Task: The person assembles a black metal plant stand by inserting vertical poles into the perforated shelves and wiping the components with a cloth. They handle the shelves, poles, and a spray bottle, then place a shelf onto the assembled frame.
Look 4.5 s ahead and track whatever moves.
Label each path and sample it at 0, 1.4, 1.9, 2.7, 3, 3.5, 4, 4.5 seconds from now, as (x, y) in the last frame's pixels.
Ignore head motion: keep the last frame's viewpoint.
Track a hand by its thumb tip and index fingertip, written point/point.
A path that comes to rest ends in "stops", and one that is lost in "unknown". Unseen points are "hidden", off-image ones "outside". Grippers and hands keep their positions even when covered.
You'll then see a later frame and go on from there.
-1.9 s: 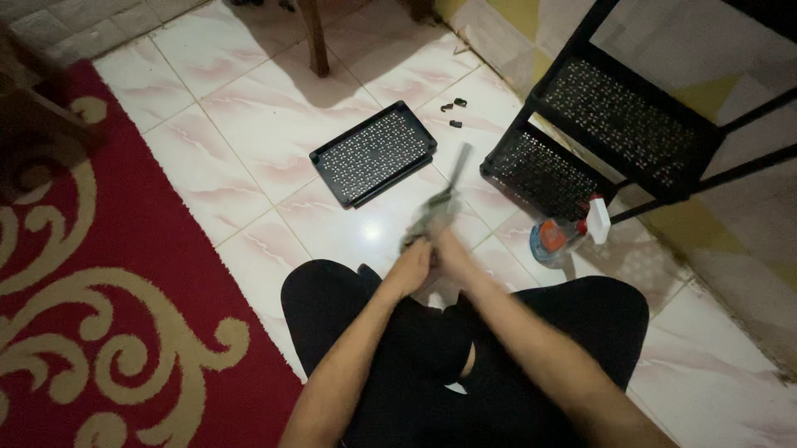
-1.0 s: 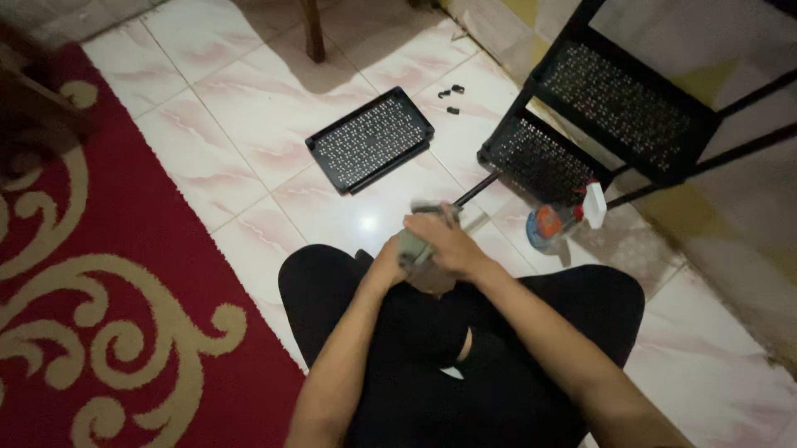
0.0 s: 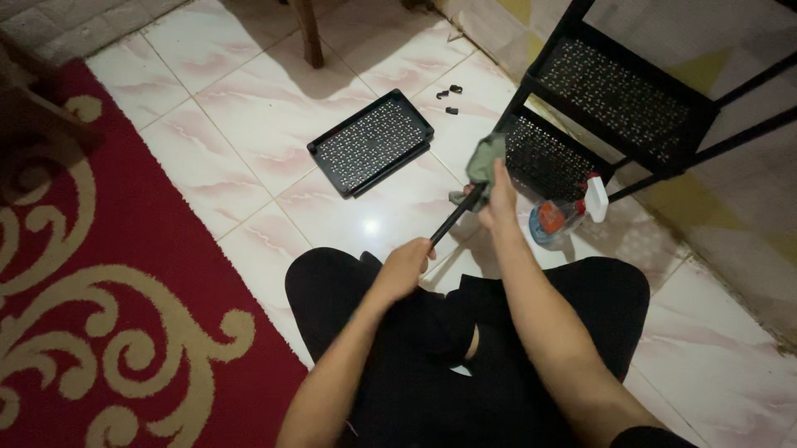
black metal pole: (457, 214) (438, 221) (417, 174) (435, 225) (438, 229) (449, 187) (436, 222) (449, 230)
green cloth: (484, 164) (444, 233) (483, 217) (428, 242) (466, 232) (444, 214) (540, 158) (465, 188)
left hand: (426, 242)/(428, 259) (424, 229)/(419, 229) (421, 227)/(402, 197) (400, 250)/(398, 240) (414, 233)/(404, 247) (437, 234)/(425, 233) (412, 262)/(407, 253) (417, 242)/(421, 256)
right hand: (503, 157)/(488, 164) (448, 242)/(448, 234) (492, 222)/(475, 217) (440, 255)/(420, 229) (468, 219)/(460, 224) (451, 227)/(436, 220) (532, 157)/(521, 158) (469, 199)/(463, 185)

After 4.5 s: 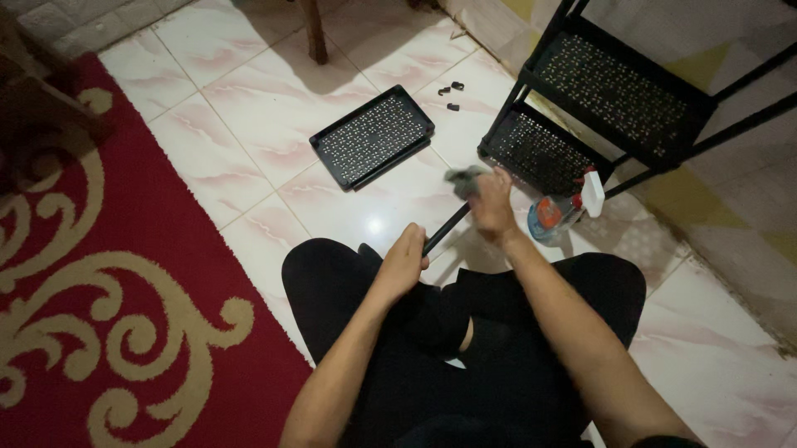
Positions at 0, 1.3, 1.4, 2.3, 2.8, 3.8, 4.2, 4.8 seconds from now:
black metal pole: (451, 223) (470, 198) (468, 201) (451, 214) (480, 201) (434, 196) (460, 226) (475, 197)
green cloth: (468, 183) (444, 217) (430, 234) (450, 203) (457, 215) (505, 216) (459, 207) (423, 230)
left hand: (419, 234)/(423, 248) (433, 236)/(435, 239) (433, 241)/(440, 246) (425, 241)/(424, 246) (450, 254)/(449, 242) (406, 226)/(407, 231) (436, 241)/(436, 250) (440, 231)/(440, 232)
right hand: (472, 194)/(466, 180) (462, 216)/(455, 201) (451, 237)/(439, 221) (456, 197)/(454, 195) (475, 213)/(456, 208) (484, 227)/(496, 227) (463, 209)/(464, 208) (456, 226)/(463, 212)

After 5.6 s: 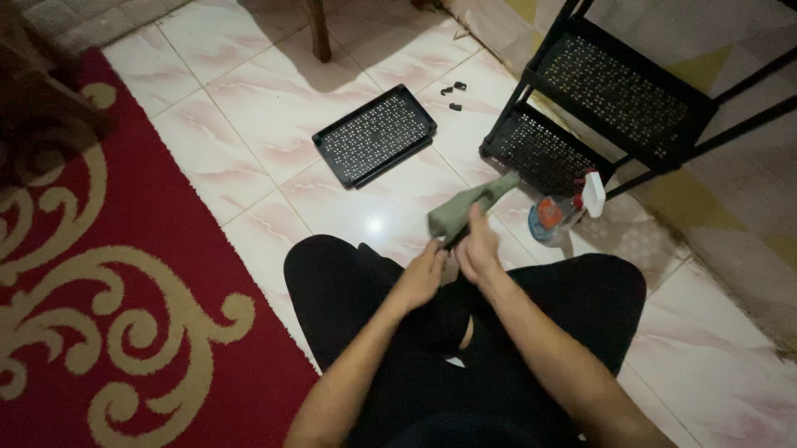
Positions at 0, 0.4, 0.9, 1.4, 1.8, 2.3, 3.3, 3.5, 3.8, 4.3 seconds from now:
black metal pole: (471, 219) (437, 196) (463, 207) (421, 204) (463, 122) outside outside outside outside outside
green cloth: (467, 208) (532, 174) (465, 167) (464, 205) (454, 221) stops
left hand: (446, 250)/(445, 240) (417, 241)/(419, 242) (451, 243)/(444, 244) (399, 259)/(396, 253) (455, 203)/(455, 195) outside outside outside outside outside
right hand: (481, 202)/(468, 195) (537, 179)/(528, 167) (471, 178)/(471, 173) (480, 190)/(488, 176) (506, 200)/(502, 164) (781, 66)/outside outside outside outside outside

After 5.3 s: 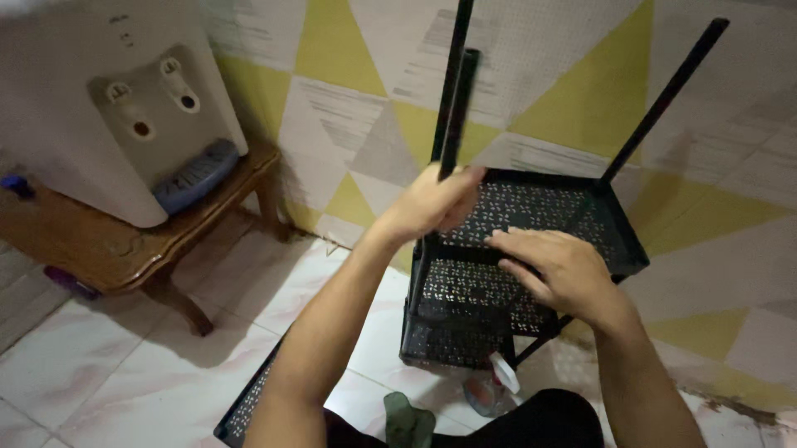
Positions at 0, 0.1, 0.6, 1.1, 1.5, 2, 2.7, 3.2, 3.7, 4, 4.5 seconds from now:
black metal pole: (453, 137) (450, 146) (451, 146) (455, 148) (457, 148) (450, 153) (456, 153) (454, 155) (455, 166) (453, 155) (454, 156)
left hand: (487, 162)/(457, 202) (476, 183)/(448, 213) (436, 107)/(439, 177) (432, 143)/(459, 185) (450, 106)/(451, 170) (439, 67)/(468, 127) (488, 178)/(465, 203) (456, 174)/(465, 198) (508, 44)/(497, 95) (475, 175)/(464, 214) (478, 185)/(463, 208)

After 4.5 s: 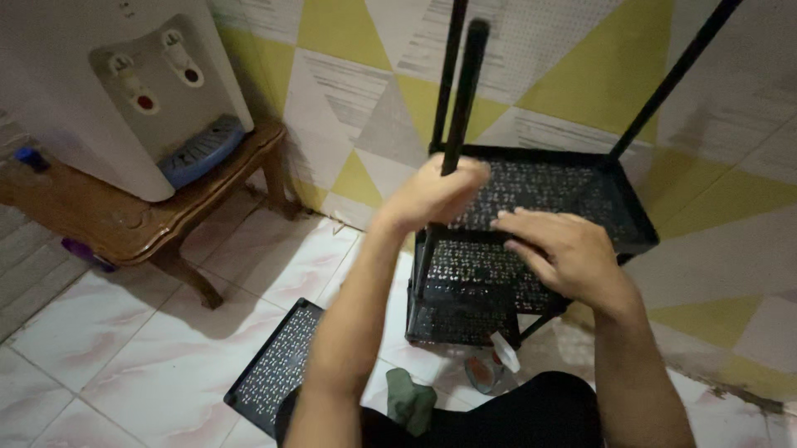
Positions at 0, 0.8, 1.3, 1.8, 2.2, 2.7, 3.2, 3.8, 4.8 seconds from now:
black metal pole: (456, 131) (450, 118) (454, 133) (451, 122) (456, 114) (453, 128) (441, 124) hidden hidden
left hand: (480, 161)/(464, 185) (459, 129)/(458, 159) (439, 59)/(456, 137) (474, 86)/(472, 115) (449, 96)/(462, 148) outside/(476, 54) (431, 163)/(443, 185) (381, 274)/(377, 267) (332, 379)/(331, 374)
right hand: (508, 242)/(501, 222) (507, 243)/(498, 220) (504, 250)/(496, 229) (505, 242)/(497, 219) (508, 243)/(499, 221) (509, 243)/(500, 221) (505, 238)/(498, 220) (520, 232)/(514, 206) (412, 394)/(404, 364)

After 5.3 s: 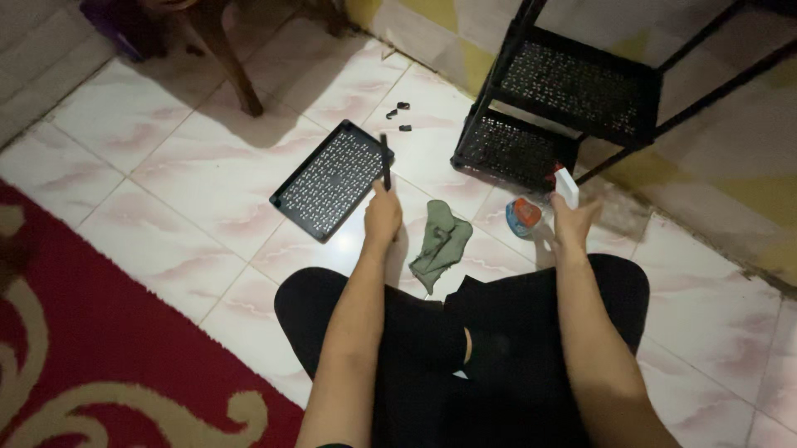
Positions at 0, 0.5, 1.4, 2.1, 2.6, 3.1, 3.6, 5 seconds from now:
black metal pole: (386, 165) (428, 172) (419, 184) (430, 187) (407, 174) (405, 169) (447, 164) (458, 184)
green cloth: (440, 245) (440, 245) (440, 245) (440, 245) (440, 245) (436, 248) (436, 227) (449, 225)
spray bottle with white nozzle: (539, 209) (508, 219) (462, 214) (506, 205) (551, 208) stops
left hand: (389, 196)/(384, 193) (409, 212)/(412, 197) (387, 197)/(409, 199) (397, 200)/(418, 203) (403, 211)/(404, 201) (409, 212)/(405, 200) (431, 226)/(422, 212) (434, 232)/(435, 221)
right hand: (554, 192)/(597, 191) (487, 217)/(488, 192) (432, 199)/(430, 188) (493, 179)/(505, 161) (547, 199)/(567, 175) (438, 251)/(437, 239) (437, 211)/(455, 183) (442, 230)/(433, 217)

